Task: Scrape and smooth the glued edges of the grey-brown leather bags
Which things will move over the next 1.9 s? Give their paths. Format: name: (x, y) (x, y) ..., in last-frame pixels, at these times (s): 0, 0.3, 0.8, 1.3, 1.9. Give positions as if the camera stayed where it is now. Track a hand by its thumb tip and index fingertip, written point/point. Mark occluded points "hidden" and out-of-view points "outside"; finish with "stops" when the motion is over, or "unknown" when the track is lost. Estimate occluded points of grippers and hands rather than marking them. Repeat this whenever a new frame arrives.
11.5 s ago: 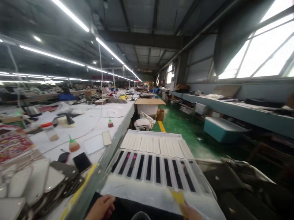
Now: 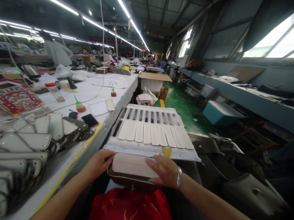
grey-brown leather bag: (133, 180) (130, 180) (132, 178) (128, 160) (132, 160)
left hand: (113, 158)/(116, 157) (116, 161)/(116, 154) (121, 161)/(125, 158) (133, 194)/(142, 178) (143, 188)/(160, 174)
right hand: (151, 182)/(146, 159) (148, 185)/(141, 163) (143, 187)/(138, 163) unknown

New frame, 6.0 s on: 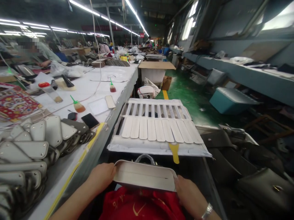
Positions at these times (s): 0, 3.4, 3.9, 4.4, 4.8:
grey-brown leather bag: (145, 167) (147, 167) (137, 167) stops
cream oblong base panel: (145, 176) (147, 176) (137, 178) stops
left hand: (114, 166)/(111, 174) (121, 168)/(112, 174) (159, 197)/(167, 187) (159, 193)/(167, 186) (160, 197)/(168, 188)
right hand: (174, 186)/(172, 188) (173, 177)/(175, 189) (176, 180)/(177, 191) (172, 178)/(173, 188) (176, 174)/(175, 184)

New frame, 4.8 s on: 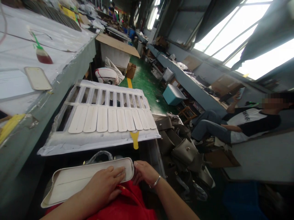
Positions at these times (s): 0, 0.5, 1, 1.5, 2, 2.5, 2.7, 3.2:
grey-brown leather bag: (90, 167) (88, 166) (97, 164) (98, 162) (93, 165) (101, 175) (93, 172) (95, 167)
cream oblong base panel: (88, 181) (87, 181) (97, 177) (98, 175) (93, 179) (101, 187) (105, 183) (101, 180)
left hand: (118, 189)/(126, 176) (118, 191)/(126, 176) (71, 173)/(73, 169) (59, 176)/(45, 185) (83, 164)/(91, 150) (110, 172)/(118, 175) (108, 172)/(121, 165) (106, 171)/(120, 166)
right hand: (134, 161)/(133, 169) (131, 165)/(133, 170) (126, 168)/(132, 171) (125, 167)/(130, 170) (128, 163)/(128, 154) (126, 167)/(122, 166) (124, 167)/(123, 165) (119, 165)/(113, 161)

